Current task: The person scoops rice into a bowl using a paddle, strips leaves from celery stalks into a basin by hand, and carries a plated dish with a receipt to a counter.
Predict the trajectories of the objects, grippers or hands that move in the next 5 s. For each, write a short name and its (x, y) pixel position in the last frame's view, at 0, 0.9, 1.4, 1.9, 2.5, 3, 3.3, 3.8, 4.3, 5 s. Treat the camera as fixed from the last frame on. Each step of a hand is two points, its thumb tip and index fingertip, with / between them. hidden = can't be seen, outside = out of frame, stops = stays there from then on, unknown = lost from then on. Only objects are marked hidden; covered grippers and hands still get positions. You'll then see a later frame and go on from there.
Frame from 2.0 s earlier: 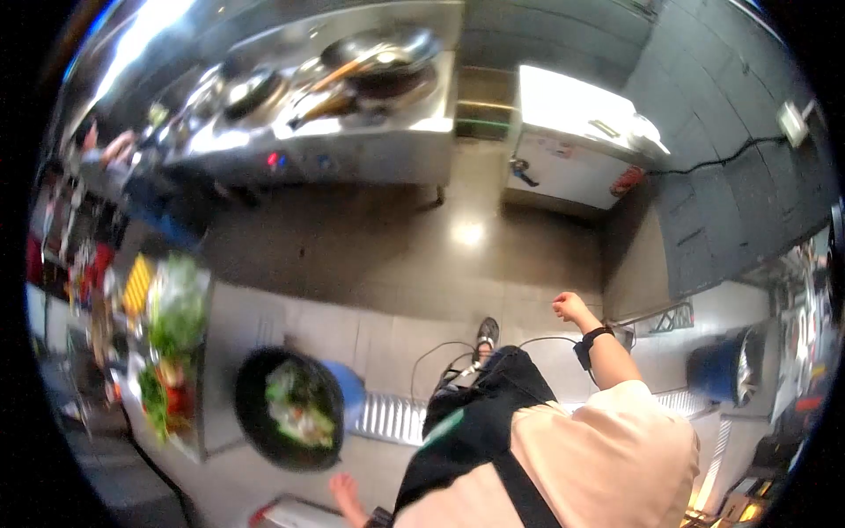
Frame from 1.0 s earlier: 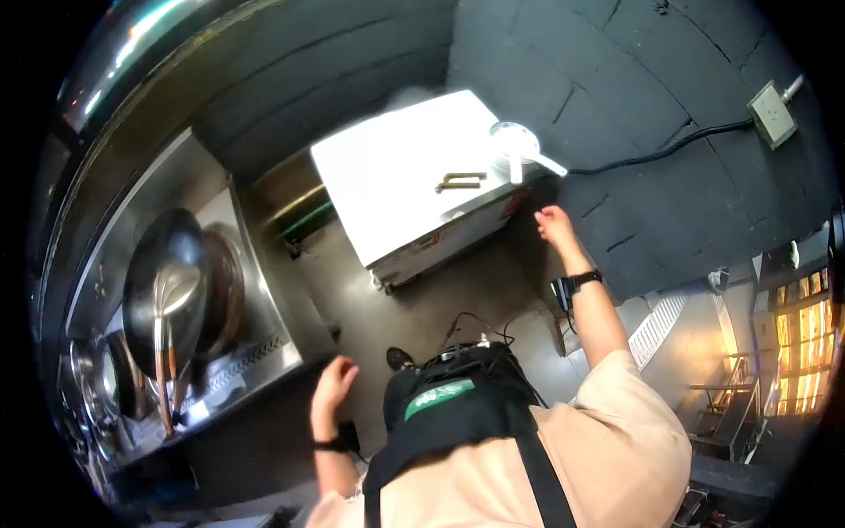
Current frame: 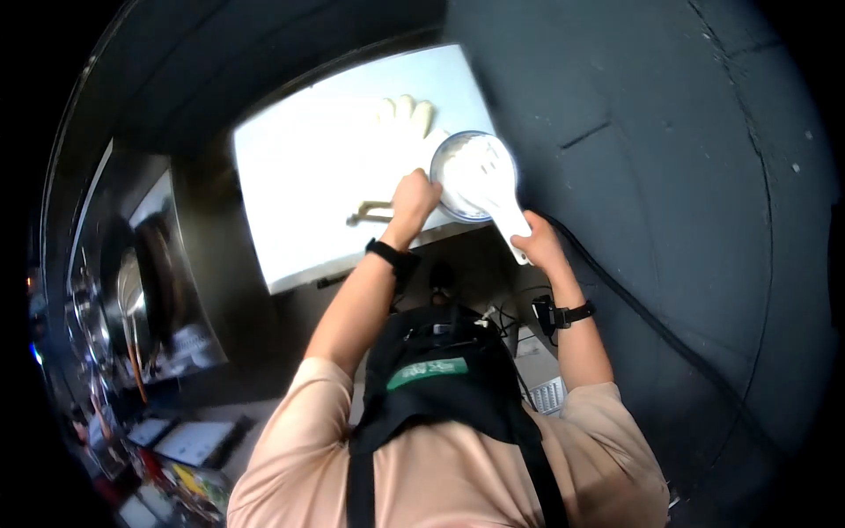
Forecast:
blue-and-white patterned bowl: (473, 174) (347, 346) (333, 428) (331, 430) (315, 379) (312, 359) (310, 366) (306, 358) (343, 308) (428, 226)
white slotted rice paddle: (499, 195) (496, 116) (389, 246) (384, 234) (393, 231) (393, 230) (390, 237) (374, 288) (466, 256) (440, 167)
plain white rice paddle: (491, 197) (498, 141) (585, 135) stops
steel steamer cabinet door: (421, 216) (421, 216) (421, 216) (421, 216) (445, 187) (442, 185) (445, 189) (517, 233) stops
left hand: (436, 183)/(424, 184) (341, 374)/(333, 361) (335, 447)/(337, 443) (327, 442)/(334, 450) (306, 396)/(312, 396) (301, 377)/(303, 372) (299, 381)/(300, 376) (294, 373)/(294, 365) (324, 314)/(322, 306) (407, 230)/(409, 225)
right hand: (519, 235)/(521, 220) (508, 177)/(505, 163) (422, 236)/(412, 233) (408, 228)/(405, 228) (414, 226)/(411, 224) (406, 223)/(408, 218) (400, 231)/(402, 227) (395, 311)/(396, 306) (462, 281)/(462, 284) (456, 180)/(457, 176)

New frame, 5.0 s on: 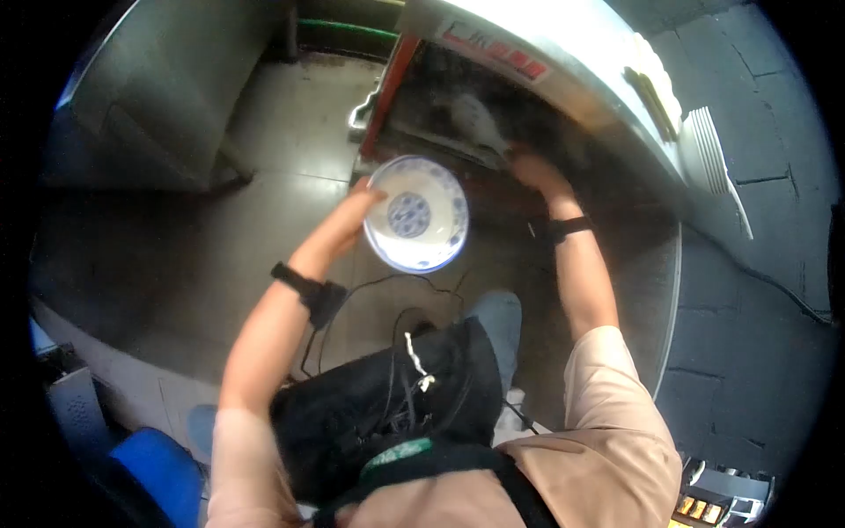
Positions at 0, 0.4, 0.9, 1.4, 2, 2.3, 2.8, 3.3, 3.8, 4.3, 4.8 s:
blue-and-white patterned bowl: (415, 214) (446, 205) (441, 208) (437, 208) (435, 208) (434, 207) (450, 191) (448, 159) (435, 225) (438, 201) (440, 203)
white slotted rice paddle: (479, 127) (523, 175) (568, 233) (569, 224) (569, 213) (566, 199) (563, 181) (525, 135) (590, 221) (555, 224) (485, 202)
rectangular metal rice tray: (475, 132) (480, 145) (474, 154) stops
left hand: (387, 196)/(388, 189) (406, 202)/(418, 196) (399, 210)/(414, 197) (394, 205)/(411, 199) (391, 203)/(410, 197) (391, 202)/(410, 195) (426, 160)/(427, 171) (418, 145)/(418, 150) (393, 201)/(409, 201) (395, 188)/(418, 184) (394, 187)/(419, 187)
right hand: (513, 158)/(510, 154) (501, 220)/(496, 216) (582, 257)/(577, 259) (582, 256)/(576, 260) (578, 231)/(573, 235) (571, 210)/(570, 214) (564, 199)/(559, 197) (546, 189)/(542, 180) (607, 245)/(606, 242) (592, 240)/(587, 236) (497, 210)/(492, 207)

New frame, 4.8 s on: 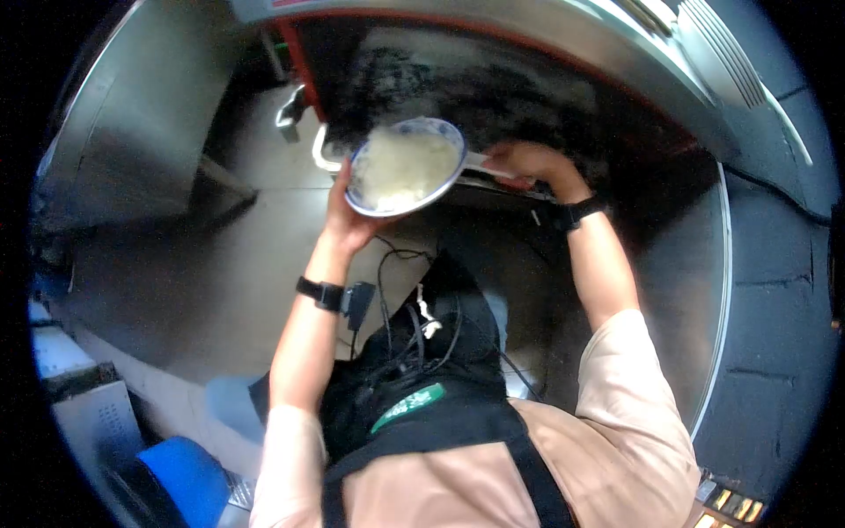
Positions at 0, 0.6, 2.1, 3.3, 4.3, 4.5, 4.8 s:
blue-and-white patterned bowl: (405, 168) (366, 218) (397, 202) stops
white slotted rice paddle: (474, 161) (395, 144) (568, 170) (513, 84) (508, 163) (422, 119) (483, 96)
left hand: (346, 161)/(384, 157) (308, 197)/(340, 197) (338, 177)/(377, 172) stops
right hand: (486, 166)/(486, 165) (467, 164)/(452, 150) (606, 183)/(607, 185) (545, 111)/(546, 115) (551, 169)/(555, 177) (464, 131)/(475, 146) (511, 104)/(520, 120)

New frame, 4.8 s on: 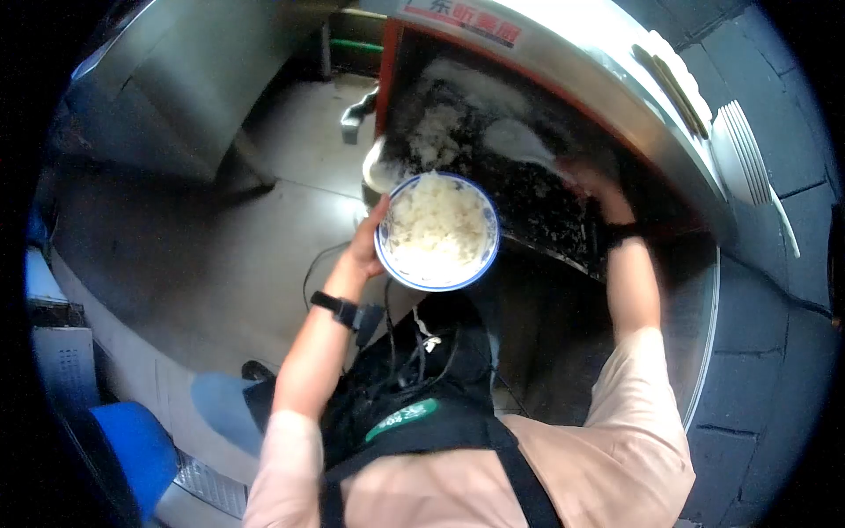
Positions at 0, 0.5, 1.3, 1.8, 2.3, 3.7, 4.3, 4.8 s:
blue-and-white patterned bowl: (437, 231) (436, 226) (416, 243) (407, 238) (384, 233) (442, 218) (467, 194) (462, 176)
white slotted rice paddle: (522, 144) (455, 127) (487, 189) (427, 164) (437, 156) (525, 158) (521, 138) (474, 166)
left hand: (385, 194)/(421, 197) (385, 194)/(423, 196) (374, 198)/(399, 206) (364, 192)/(391, 202) (346, 196)/(368, 209) (393, 180)/(423, 184) (428, 159)/(445, 166) (409, 155)/(439, 158)
right hand: (545, 157)/(549, 172) (485, 162)/(481, 158) (533, 200)/(531, 204) (469, 183)/(466, 183) (486, 185)/(478, 173) (550, 251)/(544, 230) (558, 208)/(556, 187) (547, 228)/(542, 207)

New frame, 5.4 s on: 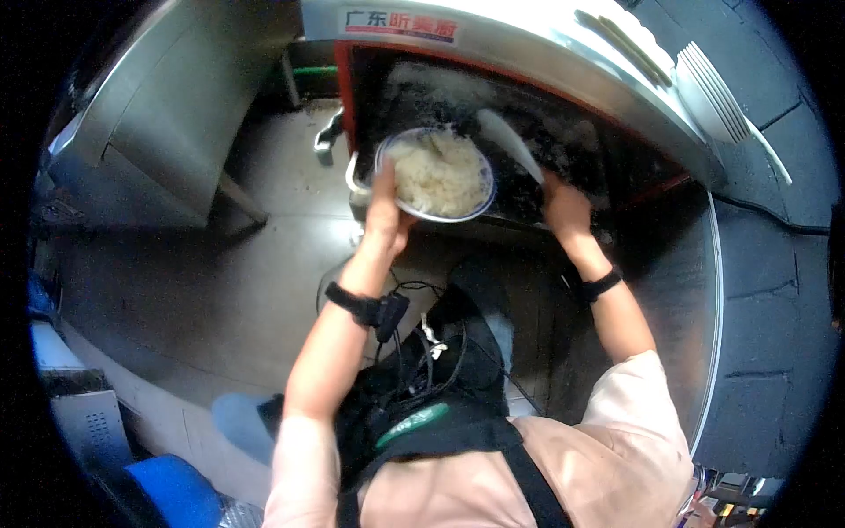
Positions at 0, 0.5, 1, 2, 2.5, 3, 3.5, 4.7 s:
blue-and-white patterned bowl: (436, 174) (430, 160) (406, 183) (103, 430) (67, 388) (66, 370) hidden hidden
white slotted rice paddle: (510, 143) (502, 130) (574, 212) (721, 122) (721, 122) (721, 122) hidden hidden
steel steamer cabinet door: (676, 297) (676, 297) (676, 297) (624, 353) (535, 231) (531, 181) (624, 158) (624, 158)
left hand: (384, 160)/(411, 160) (391, 156)/(408, 156) (308, 188)/(355, 191) (68, 405)/(101, 397) unknown
right hand: (551, 188)/(544, 170) (534, 175)/(528, 157) (681, 247)/(660, 235) (683, 381)/(663, 389) (447, 295)/(458, 273) (413, 164)/(438, 176) (53, 272)/(72, 289) unknown

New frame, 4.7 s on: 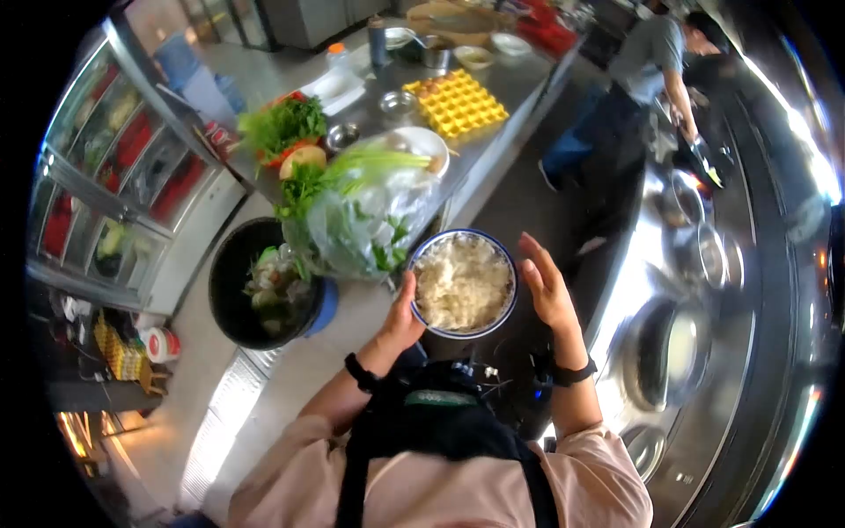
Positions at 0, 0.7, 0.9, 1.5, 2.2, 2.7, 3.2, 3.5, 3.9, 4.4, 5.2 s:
blue-and-white patterned bowl: (462, 282) (522, 104) (521, 82) (499, 78) hidden hidden hidden hidden hidden hidden hidden
left hand: (411, 272)/(438, 265) (482, 144)/(470, 139) (472, 166)/(454, 164) (450, 272)/(439, 281) (347, 457)/(336, 453) (306, 524)/(310, 521) outside (211, 525)/(214, 524) (142, 450)/(146, 452) (106, 393)/(109, 393) (110, 355)/(115, 360)
right hand: (523, 264)/(523, 239) (550, 121)/(541, 123) (537, 97)/(532, 97) (514, 109)/(518, 112) (406, 302)/(414, 304) (282, 379)/(287, 379) (197, 386)/(200, 381) (187, 390)/(190, 389) (176, 362)/(180, 364) (138, 341)/(140, 342) (131, 354)/(134, 353)

